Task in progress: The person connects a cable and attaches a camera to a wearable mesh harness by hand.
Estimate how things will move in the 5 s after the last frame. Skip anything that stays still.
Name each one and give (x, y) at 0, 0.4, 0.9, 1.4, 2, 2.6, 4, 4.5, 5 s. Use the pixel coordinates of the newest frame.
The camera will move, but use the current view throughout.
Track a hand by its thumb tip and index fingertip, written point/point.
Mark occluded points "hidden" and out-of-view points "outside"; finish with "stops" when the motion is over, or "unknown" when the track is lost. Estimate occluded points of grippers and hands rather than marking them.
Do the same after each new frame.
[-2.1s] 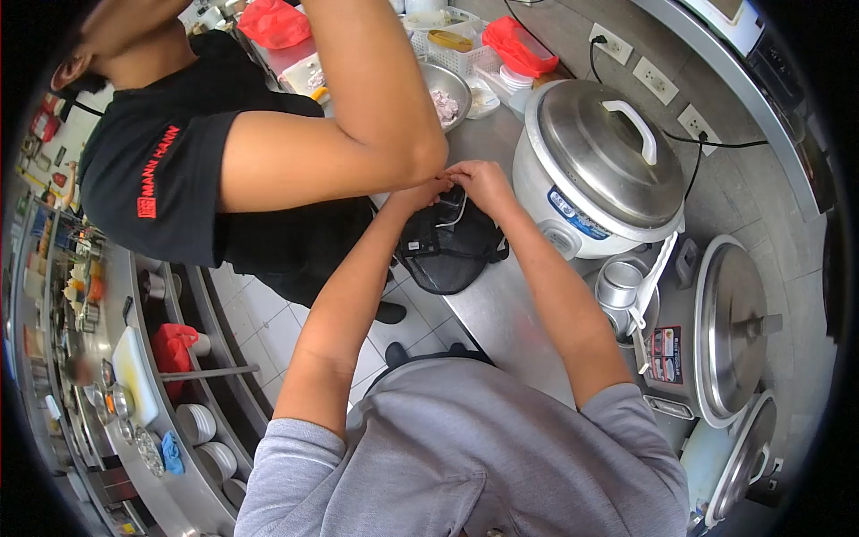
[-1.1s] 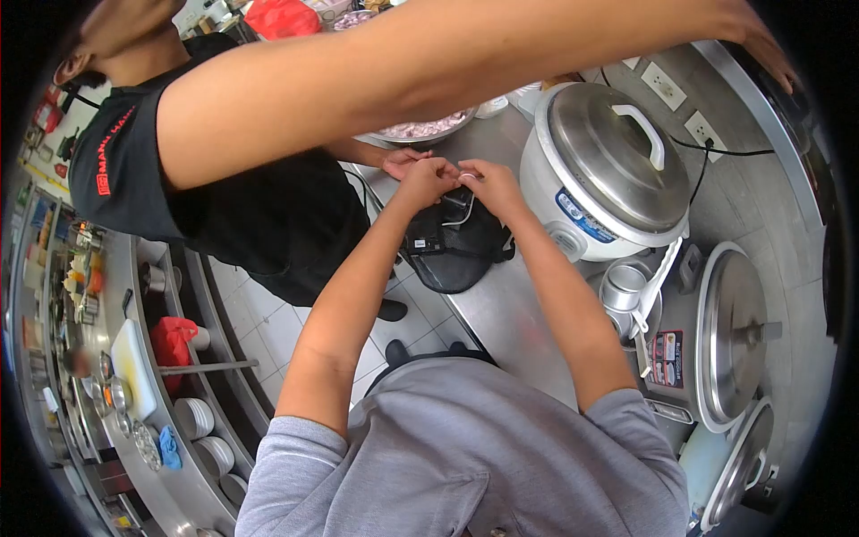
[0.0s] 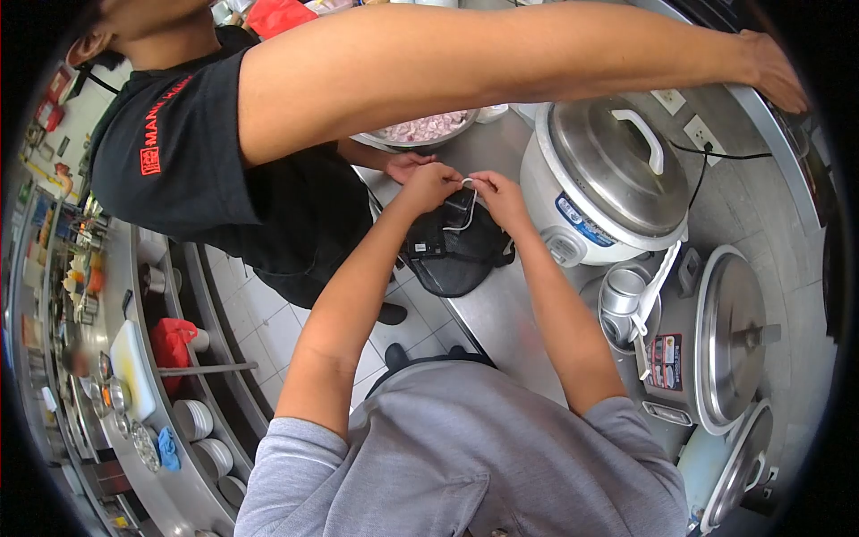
short white cable: (470, 215) (470, 214) (469, 215) (469, 217) (466, 219) (458, 183) (460, 223) (461, 223) (453, 225)
left hand: (462, 187)/(459, 186) (462, 187)/(458, 184) (460, 187)/(457, 181) (453, 214)/(459, 185) (454, 220)/(456, 188) stops
right hand: (473, 182)/(471, 177) (467, 181)/(469, 181) (462, 179)/(465, 179) (464, 180)/(467, 180) (466, 181)/(466, 182) (450, 190)/(462, 192) (467, 175)/(470, 185) (467, 174)/(469, 183) (460, 182)/(467, 186)

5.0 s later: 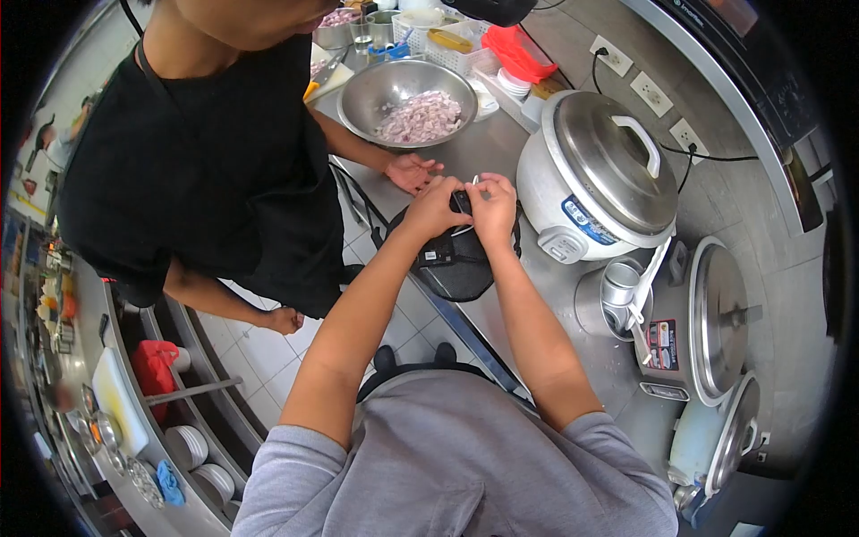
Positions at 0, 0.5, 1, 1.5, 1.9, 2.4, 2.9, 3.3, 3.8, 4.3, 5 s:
short white cable: (463, 230) (461, 231) (470, 227) (471, 226) (472, 226) (470, 227) (467, 228) (468, 227) (475, 222) stops
left hand: (470, 223)/(460, 188) (470, 222)/(460, 190) (468, 222)/(459, 189) (468, 223)/(458, 189) (470, 220)/(460, 187) (469, 224)/(460, 189) (468, 224)/(460, 189) (470, 224)/(460, 189) (472, 196)/(469, 180) (467, 167)/(466, 167) (466, 192)/(462, 184)
right hand: (469, 186)/(476, 190) (469, 190)/(476, 194) (484, 182)/(488, 191) (468, 184)/(473, 187) (466, 188)/(476, 191) (469, 187)/(478, 190) (468, 188)/(476, 190) (470, 178)/(476, 183) (474, 173)/(470, 172) (477, 178)/(474, 174) (470, 181)/(474, 181)

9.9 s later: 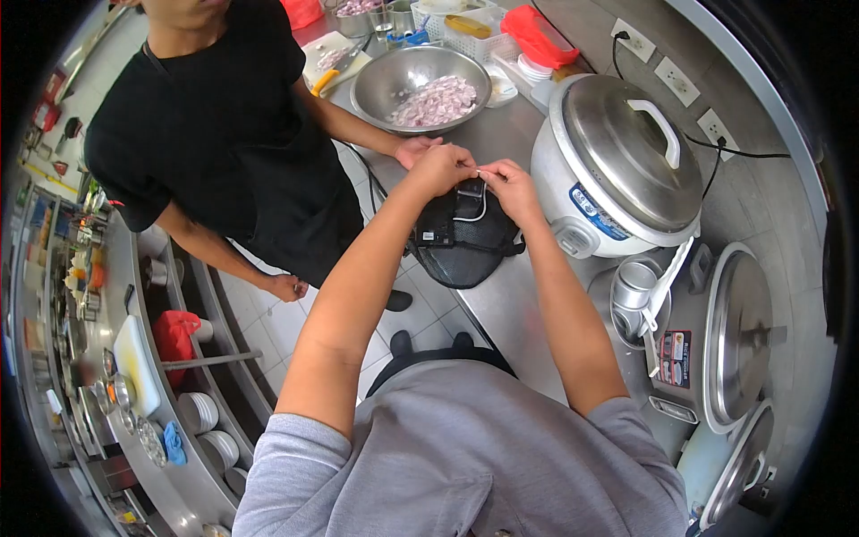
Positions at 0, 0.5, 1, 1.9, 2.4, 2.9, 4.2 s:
left hand: (475, 174)/(469, 170) (480, 174)/(480, 168) (482, 175)/(480, 174) (479, 185)/(481, 174) (464, 199)/(468, 176) stops
right hand: (482, 174)/(480, 170) (485, 193)/(483, 185) (485, 197)/(489, 195) (485, 193)/(488, 178) (473, 176)/(478, 171) (472, 176)/(475, 173) (465, 172)/(470, 169)

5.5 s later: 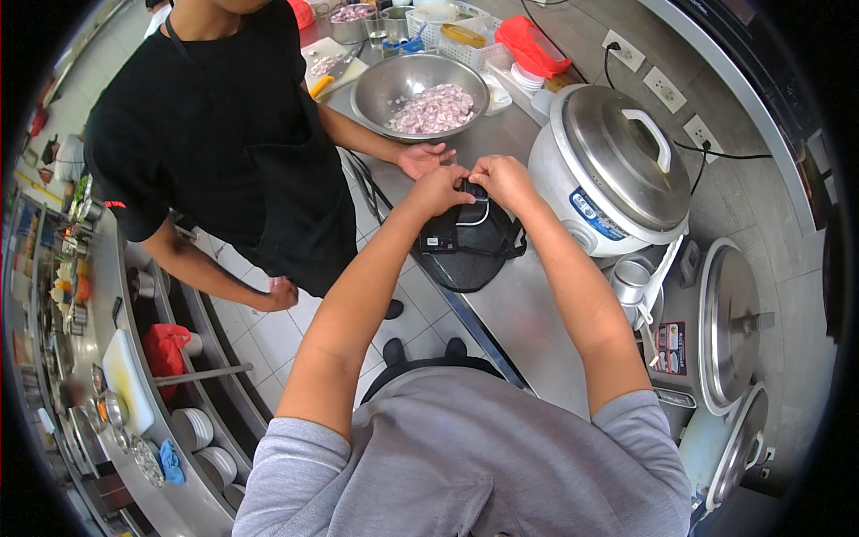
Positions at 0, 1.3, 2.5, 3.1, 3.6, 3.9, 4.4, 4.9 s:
right hand: (472, 177)/(476, 174) (506, 172)/(507, 163) (470, 164)/(452, 165) (482, 166)/(477, 162) (490, 169)/(491, 168) (495, 177)/(496, 174) (500, 190)/(505, 186) (503, 197)/(506, 197)

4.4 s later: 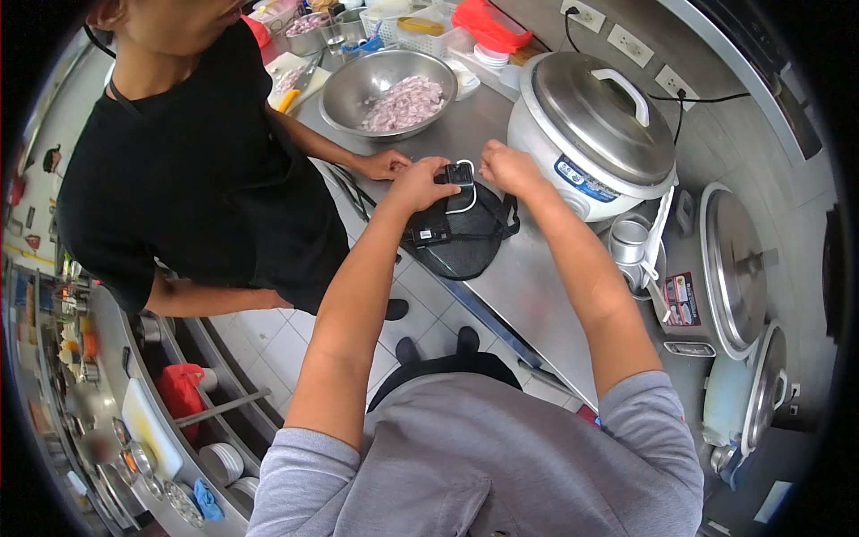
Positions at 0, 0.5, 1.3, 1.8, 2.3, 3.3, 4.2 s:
right hand: (483, 171)/(488, 167) (487, 178)/(490, 177) (480, 186)/(481, 181) (477, 188)/(480, 184) (467, 200)/(477, 189) (450, 212)/(475, 165) (463, 161)/(463, 159)

